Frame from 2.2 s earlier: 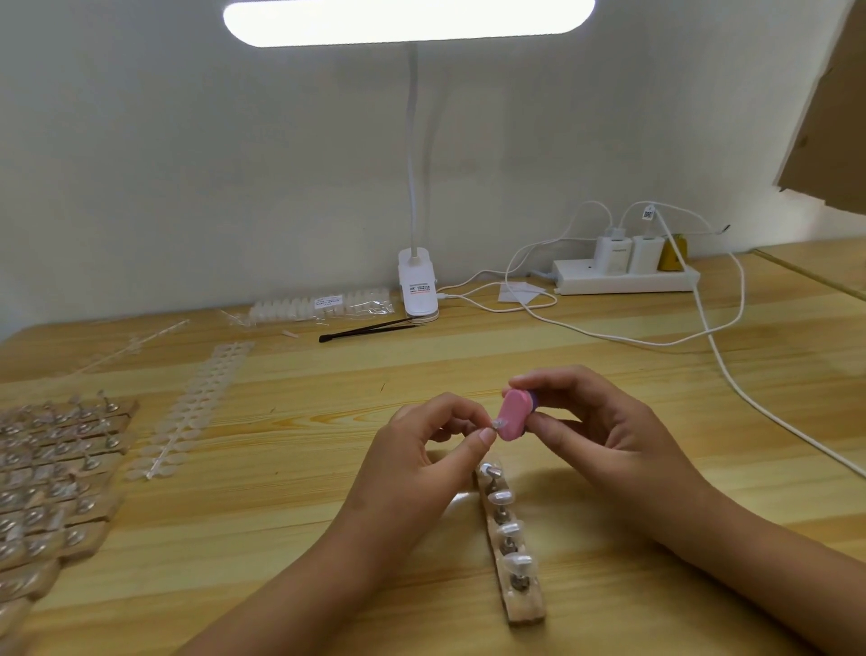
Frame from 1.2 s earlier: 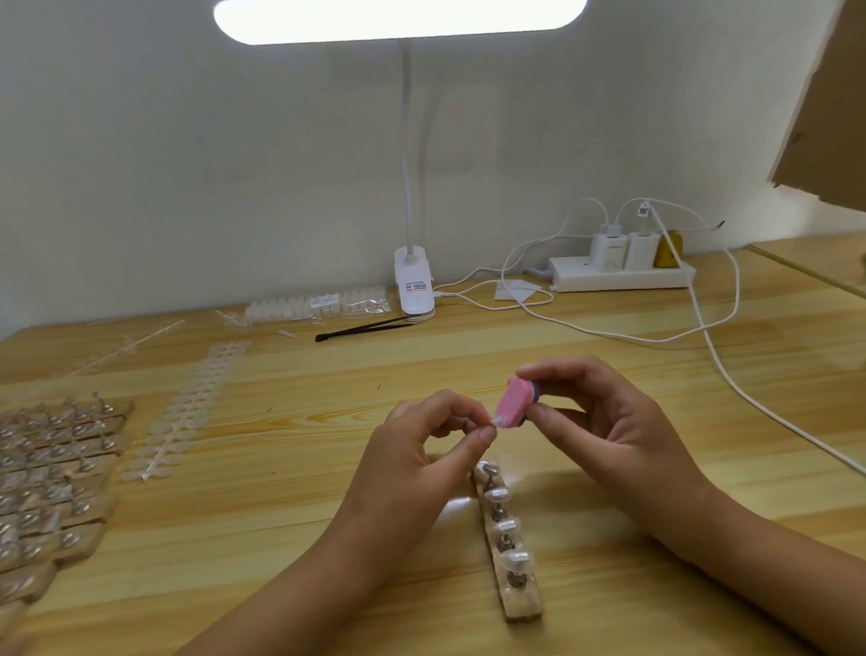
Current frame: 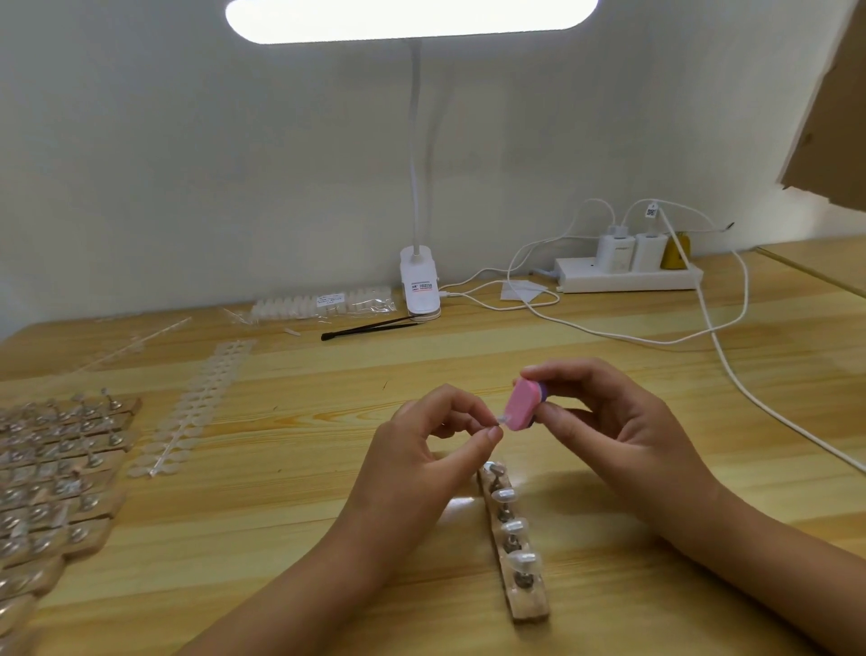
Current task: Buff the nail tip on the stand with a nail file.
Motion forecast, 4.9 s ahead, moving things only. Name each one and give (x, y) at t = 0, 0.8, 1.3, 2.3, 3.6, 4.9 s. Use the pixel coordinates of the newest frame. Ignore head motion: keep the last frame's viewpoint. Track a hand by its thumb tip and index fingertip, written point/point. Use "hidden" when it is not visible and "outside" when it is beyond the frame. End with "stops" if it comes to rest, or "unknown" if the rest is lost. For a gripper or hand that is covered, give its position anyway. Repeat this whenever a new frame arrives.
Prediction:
pink and purple nail buffer: (524, 404) (523, 407) (525, 417) (547, 399) (520, 423) (531, 404)
metal stand with clear nail tip: (501, 423) (502, 423) (502, 422) (519, 433) (499, 416) (505, 424)
left hand: (503, 434)/(498, 427) (504, 433)/(499, 427) (501, 432)/(501, 424) (512, 444)/(518, 432) (501, 426)/(499, 426) (508, 433)/(511, 429)
right hand: (540, 419)/(520, 379) (540, 421)/(528, 384) (541, 421)/(528, 395) (550, 387)/(541, 370) (528, 411)/(509, 391) (533, 395)/(523, 378)

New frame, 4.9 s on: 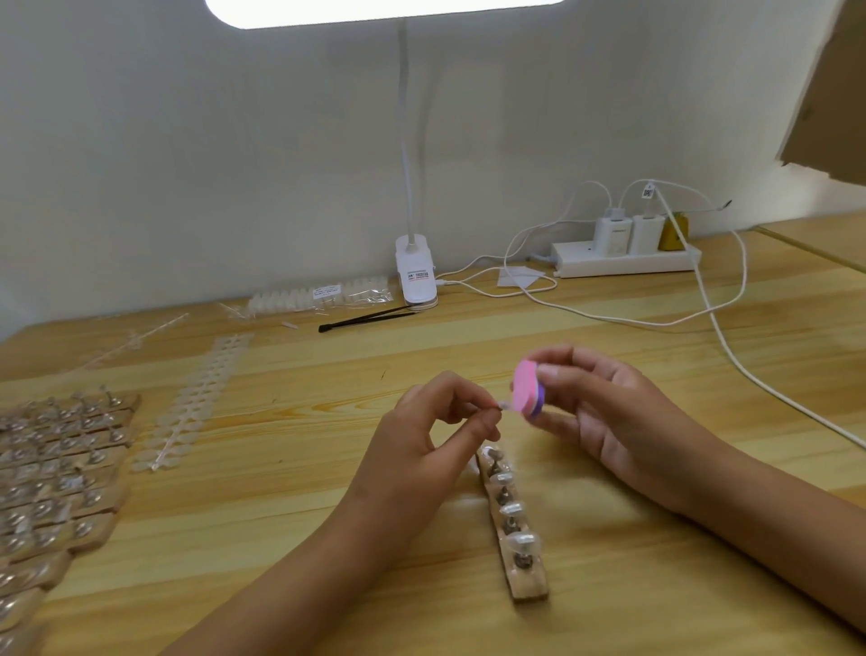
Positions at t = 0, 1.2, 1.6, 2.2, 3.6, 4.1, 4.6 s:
pink and purple nail buffer: (528, 388) (540, 373) (545, 368) (539, 381) (527, 412) (524, 402) (533, 407)
metal stand with clear nail tip: (501, 407) (498, 424) (496, 442) stops
metal stand with clear nail tip: (495, 460) (495, 460) (490, 461) (447, 386) (501, 416) (504, 420) (510, 418)
left hand: (505, 418)/(508, 413) (497, 427)/(505, 424) (486, 446)/(489, 446) (471, 398)/(466, 397) (504, 425)/(506, 424) (508, 428)/(509, 423) (512, 432)/(504, 414)
right hand: (530, 378)/(519, 363) (556, 364)/(533, 345) (564, 359)/(539, 342) (555, 372)/(526, 356) (528, 396)/(512, 383) (532, 391)/(512, 375) (538, 391)/(518, 374)

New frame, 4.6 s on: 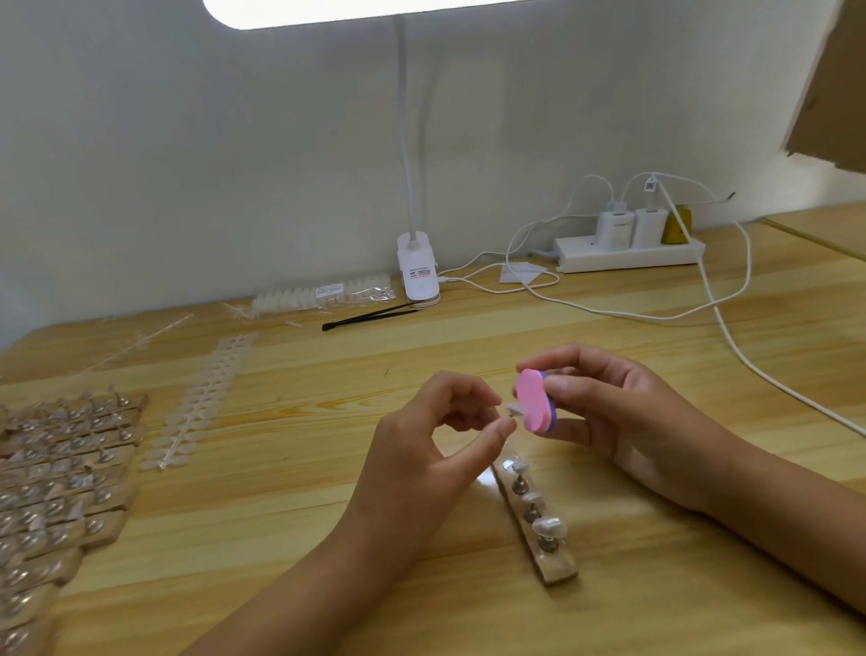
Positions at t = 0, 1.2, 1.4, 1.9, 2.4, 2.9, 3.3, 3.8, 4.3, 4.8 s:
pink and purple nail buffer: (534, 402) (536, 398) (535, 420) (536, 431) (538, 436) (541, 419) (543, 426) (545, 409) (536, 420) (534, 433)
metal stand with clear nail tip: (511, 413) (511, 416) (512, 416) (511, 417) (512, 417) (526, 427) (515, 419) (497, 407) (507, 413) (506, 413)
left hand: (513, 427)/(505, 409) (507, 428)/(512, 417) (509, 427)/(513, 415) (509, 428)/(512, 420) (508, 431)/(511, 423) (520, 438)/(523, 429) (513, 432)/(517, 424) (510, 423)/(505, 412) (508, 427)/(510, 420) (507, 425)/(509, 420)
right hand: (540, 386)/(519, 369) (549, 391)/(530, 373) (539, 404)/(524, 386) (539, 413)/(527, 395) (542, 419)/(529, 401) (543, 397)/(513, 378) (545, 400)/(510, 384) (555, 393)/(523, 376) (539, 407)/(526, 389) (532, 415)/(525, 400)

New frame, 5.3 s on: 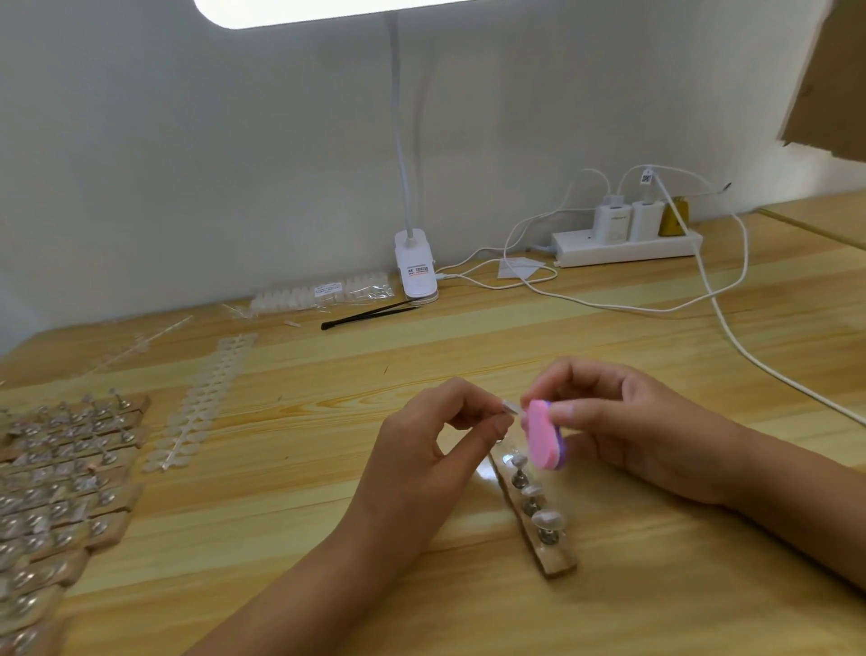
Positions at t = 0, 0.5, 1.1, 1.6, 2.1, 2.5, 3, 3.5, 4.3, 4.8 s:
pink and purple nail buffer: (544, 434) (552, 392) (538, 394) (525, 415) (529, 418) (541, 394) (546, 376) (540, 412) (549, 375) (534, 386)
metal stand with clear nail tip: (509, 410) (513, 414) (509, 409) (496, 397) (498, 398) (510, 410) (517, 415) (512, 412) (519, 420) (512, 415)
left hand: (506, 423)/(512, 417) (511, 427)/(516, 422) (512, 424)/(512, 413) (495, 410)/(493, 410) (496, 412)/(494, 412) (509, 419)/(509, 412) (512, 421)/(515, 412) (506, 421)/(506, 417) (514, 430)/(514, 428) (511, 426)/(510, 428)
right hand: (543, 414)/(524, 394) (552, 385)/(539, 365) (557, 384)/(517, 353) (540, 419)/(503, 386) (541, 425)/(506, 391) (551, 394)/(522, 365) (558, 371)/(529, 359) (539, 398)/(524, 385) (553, 364)/(536, 353) (535, 382)/(521, 368)

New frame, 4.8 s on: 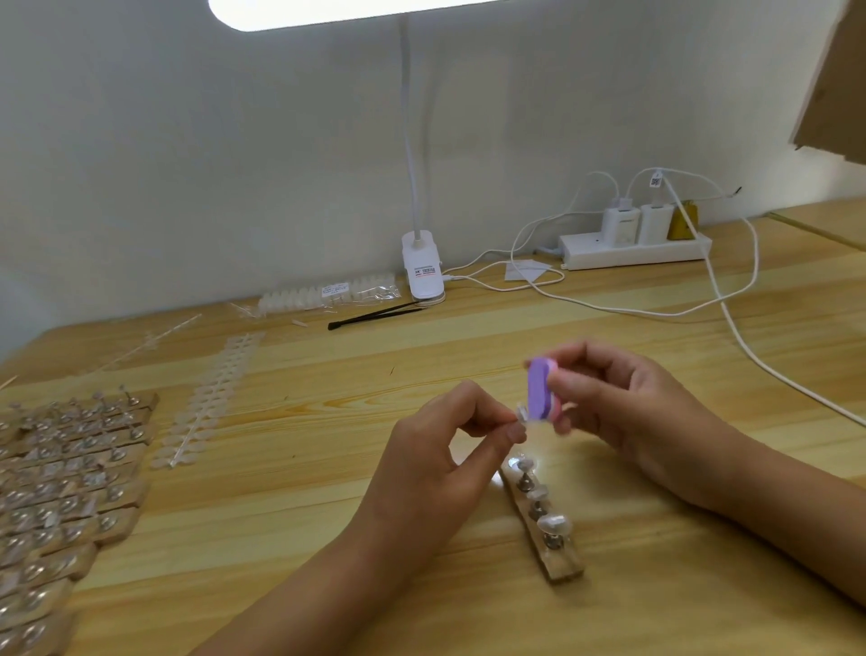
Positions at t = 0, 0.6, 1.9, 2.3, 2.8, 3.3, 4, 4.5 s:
pink and purple nail buffer: (543, 390) (532, 388) (536, 412) (541, 375) (540, 382) (532, 400) (536, 374) (536, 406)
metal stand with clear nail tip: (520, 418) (518, 413) (508, 402) (503, 399) (503, 399) (500, 396) (507, 404) (515, 416)
left hand: (518, 429)/(518, 431) (517, 426)/(513, 432) (508, 412)/(511, 411) (505, 413)/(506, 415) (508, 412)/(506, 413) (505, 409)/(502, 413) (505, 416)/(511, 416) (512, 422)/(512, 423)
right hand: (544, 385)/(529, 370) (536, 384)/(514, 373) (530, 400)/(533, 384) (537, 371)/(560, 361) (544, 372)/(541, 353) (536, 382)/(538, 374) (544, 370)/(536, 350) (532, 397)/(528, 373)

